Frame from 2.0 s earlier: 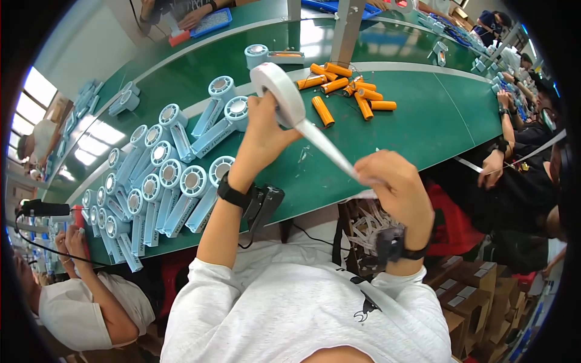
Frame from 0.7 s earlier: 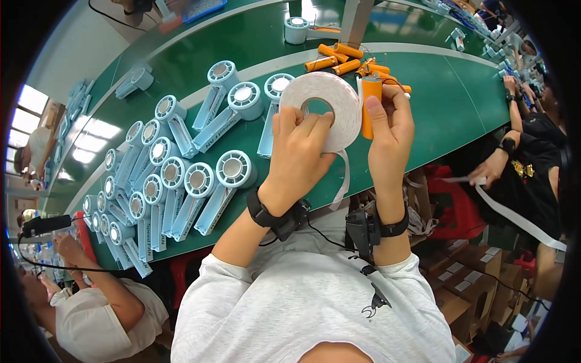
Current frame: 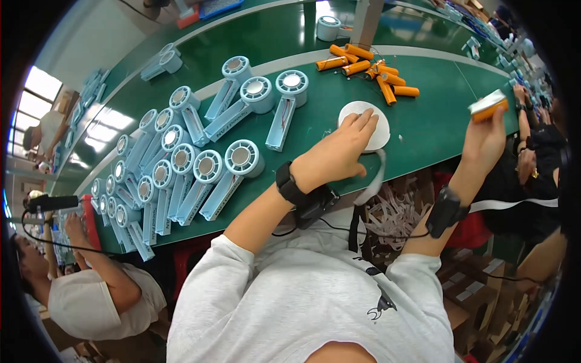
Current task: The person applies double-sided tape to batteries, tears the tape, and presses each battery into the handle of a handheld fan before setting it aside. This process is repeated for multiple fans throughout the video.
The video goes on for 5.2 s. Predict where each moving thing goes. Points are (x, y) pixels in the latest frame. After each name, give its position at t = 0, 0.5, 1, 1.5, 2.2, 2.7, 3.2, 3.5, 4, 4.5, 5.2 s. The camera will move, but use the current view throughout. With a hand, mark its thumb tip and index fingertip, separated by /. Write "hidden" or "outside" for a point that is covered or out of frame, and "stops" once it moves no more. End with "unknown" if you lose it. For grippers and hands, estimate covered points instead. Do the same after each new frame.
orange battery: (489, 109) (426, 128) (421, 128) (436, 137) (440, 139) (436, 136) (429, 128) (435, 132) (432, 129) (432, 136) (427, 132)
bunch of three blue fans: (251, 102) (255, 93) (259, 93) (436, 36) (478, 88) stops
pair of blue fans: (163, 63) (163, 63) (163, 63) (163, 63) (163, 63) (229, 34) (255, 33) (448, 59) (418, 49) (437, 75) (426, 63)
left hand: (361, 162)/(368, 124) (259, 126)/(231, 90) (245, 127)/(231, 92) (382, 56)/(372, 11) (406, 100)/(420, 79) (211, 49)/(201, 19) (231, 58)/(241, 30) (436, 84)/(414, 69) (418, 73)/(403, 54) (443, 94)/(430, 67) (221, 203)/(177, 180)
right hand: (502, 111)/(494, 98) (436, 123)/(431, 118) (426, 121)/(424, 115) (439, 133)/(438, 129) (444, 142)/(444, 137) (441, 136)/(442, 130) (431, 123)/(430, 118) (437, 128)/(436, 123) (436, 123)/(433, 119) (438, 131)/(437, 128) (438, 125)/(435, 120)

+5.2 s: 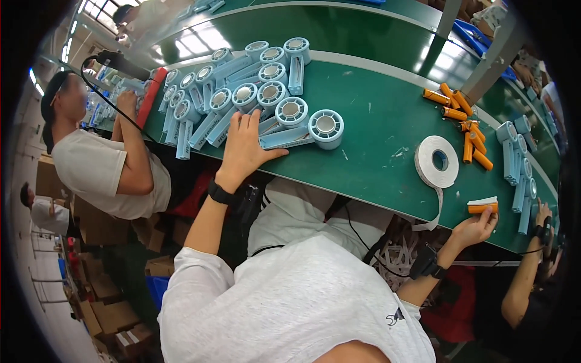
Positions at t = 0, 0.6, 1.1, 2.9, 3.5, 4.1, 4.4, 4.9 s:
orange battery: (482, 208) (490, 209) (485, 264) (470, 233) (433, 173) (421, 133) (416, 137) (410, 140)
bunch of three blue fans: (286, 120) (278, 119) (439, 153) (511, 206) stops
light blue handheld fan: (296, 62) (296, 62) (296, 62) (364, 111) (388, 132) stops
left hand: (281, 152)/(255, 109) (269, 153)/(262, 131) (404, 174)/(419, 146) (355, 108)/(377, 80) (376, 134)/(398, 123) (388, 131)/(395, 135) (389, 137)/(394, 139) (393, 143)/(394, 139)
right hand: (493, 209)/(493, 204) (483, 200)/(487, 197) (484, 265)/(487, 260) (451, 229)/(474, 220) (431, 190)/(451, 168) (430, 161)/(444, 137) (428, 161)/(441, 142) (415, 163)/(427, 149)

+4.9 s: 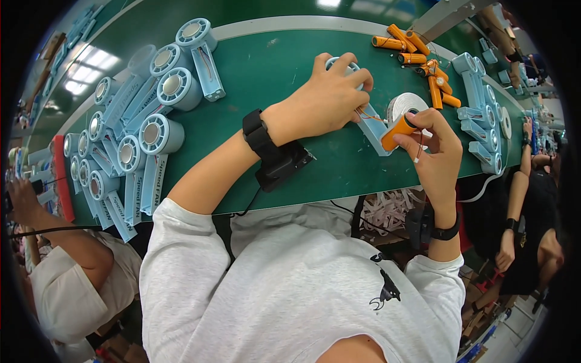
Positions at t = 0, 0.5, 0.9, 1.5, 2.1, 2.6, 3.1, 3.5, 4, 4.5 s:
white double-sided tape roll: (406, 108) (406, 108) (406, 108) (406, 108) (406, 108) (406, 108) (400, 125) (362, 87) (288, 46) (311, 77)
orange battery: (399, 131) (385, 133) (374, 129) (373, 130) outside outside outside outside outside hidden
light blue handheld fan: (365, 113) (360, 110) (362, 112) (365, 108) outside outside stops
pile of orange batteries: (420, 62) (420, 62) (420, 62) (420, 62) (420, 62) (418, 65) (402, 63) stops
orange battery: hidden hidden hidden hidden hidden hidden hidden (465, 115) (436, 103) (452, 102)
left hand: (355, 114)/(355, 108) (363, 86)/(367, 80) (363, 82)/(366, 76) (350, 101)/(349, 84) outside (420, 57)/(407, 28) (392, 159)/(406, 127) (334, 125)/(352, 88) (293, 92)/(288, 54) (316, 122)/(328, 88)
right hand: (394, 138)/(405, 120) (392, 140)/(394, 121) (389, 129)/(373, 112) (377, 145)/(365, 120) (444, 110)/(454, 83) (410, 65)/(422, 55) (413, 168)/(429, 153) (408, 204)/(410, 199) (423, 87)/(428, 90) (443, 97)/(455, 90)

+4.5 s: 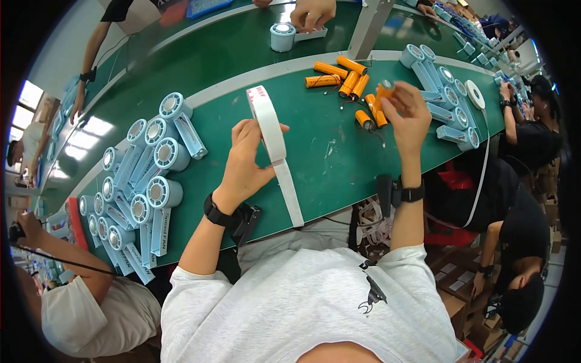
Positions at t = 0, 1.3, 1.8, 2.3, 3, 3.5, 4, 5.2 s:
white double-sided tape roll: (267, 125) (248, 114) (253, 121) (303, 146) (286, 130) stops
orange battery: (383, 103) (305, 152) (281, 119) (389, 78) (337, 140) (273, 156) (254, 171) (255, 179)
light blue handheld fan: (182, 122) (182, 122) (182, 122) (182, 122) (236, 139) (248, 153) (244, 160) (245, 165)
left hand: (279, 160)/(278, 131) (265, 147)/(255, 124) (263, 153)/(264, 128) (299, 173)/(304, 143) (227, 132)/(212, 114) (241, 161)/(244, 152) (243, 151)/(238, 150) (242, 146)/(242, 141)
right hand: (384, 100)/(393, 89) (310, 148)/(307, 122) (291, 113)/(291, 97) (400, 71)/(393, 59) (342, 131)/(347, 101) (290, 150)/(288, 126) (277, 162)/(266, 154) (296, 167)/(284, 156)

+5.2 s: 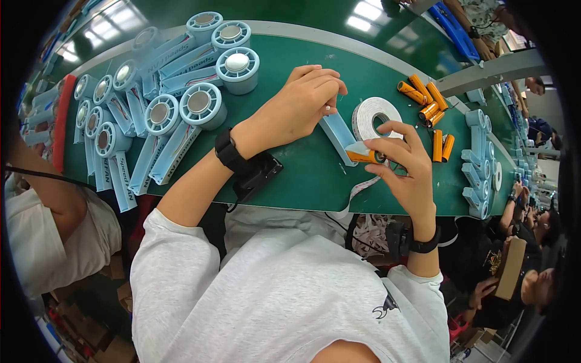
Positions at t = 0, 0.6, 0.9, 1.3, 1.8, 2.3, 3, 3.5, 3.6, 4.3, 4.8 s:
white double-sided tape roll: (378, 123) (378, 123) (378, 123) (378, 123) (378, 123) (378, 123) (378, 123) (378, 123) (378, 123) (395, 127) (334, 96)
orange battery: (365, 155) (357, 144) (358, 140) (375, 142) (396, 148) (356, 145) (352, 140) (394, 15) outside (432, 39) (432, 39)
light blue handheld fan: (334, 127) (335, 124) (336, 119) (341, 119) (338, 128) (337, 126) (337, 116) (363, 2) outside (451, 69) (451, 69)
orange battery: hidden hidden hidden hidden hidden hidden hidden (422, 118) (422, 118) (450, 149) (438, 175)
left hand: (331, 105)/(337, 100) (331, 103)/(335, 101) (333, 102)/(332, 101) (328, 103)/(329, 103) (329, 115)/(333, 116) (328, 113)/(331, 115) (330, 107)/(339, 85) outside outside (334, 135)/(366, 109) (310, 116)/(317, 88)
right hand: (376, 159)/(378, 143) (366, 150)/(368, 135) (361, 133)/(359, 122) (376, 153)/(385, 140) (413, 160)/(433, 144) (362, 144)/(354, 130) (347, 147)/(335, 126) (417, 156)/(417, 139) (414, 156)/(413, 138) (417, 143)/(427, 130) (404, 168)/(413, 157)

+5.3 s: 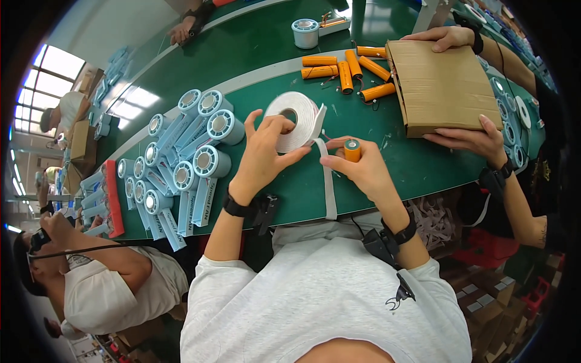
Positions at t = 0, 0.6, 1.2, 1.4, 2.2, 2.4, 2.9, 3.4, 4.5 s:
white double-sided tape roll: (292, 122) (270, 92) (284, 108) (288, 109) (319, 125) stops
orange battery: (352, 151) (358, 125) (323, 88) (328, 87) (366, 107) (365, 123) (313, 165) (268, 185) (272, 201)
light blue handheld fan: (207, 178) (207, 178) (207, 178) (207, 178) (209, 179) (221, 179) (271, 174) (277, 176) (269, 187)
left hand: (300, 151)/(290, 123) (289, 122)/(271, 95) (319, 132)/(299, 113) (319, 132)/(300, 119) (202, 170)/(209, 138) (215, 175)/(214, 143) (255, 176)/(240, 149) (268, 185)/(271, 175) (266, 171)/(262, 168)
right hand: (328, 158)/(333, 158) (358, 122)/(350, 111) (327, 73)/(323, 68) (335, 65)/(328, 66) (374, 98)/(376, 66) (377, 115)/(384, 76) (345, 149)/(344, 117) (314, 175)/(294, 157) (301, 189)/(282, 181)

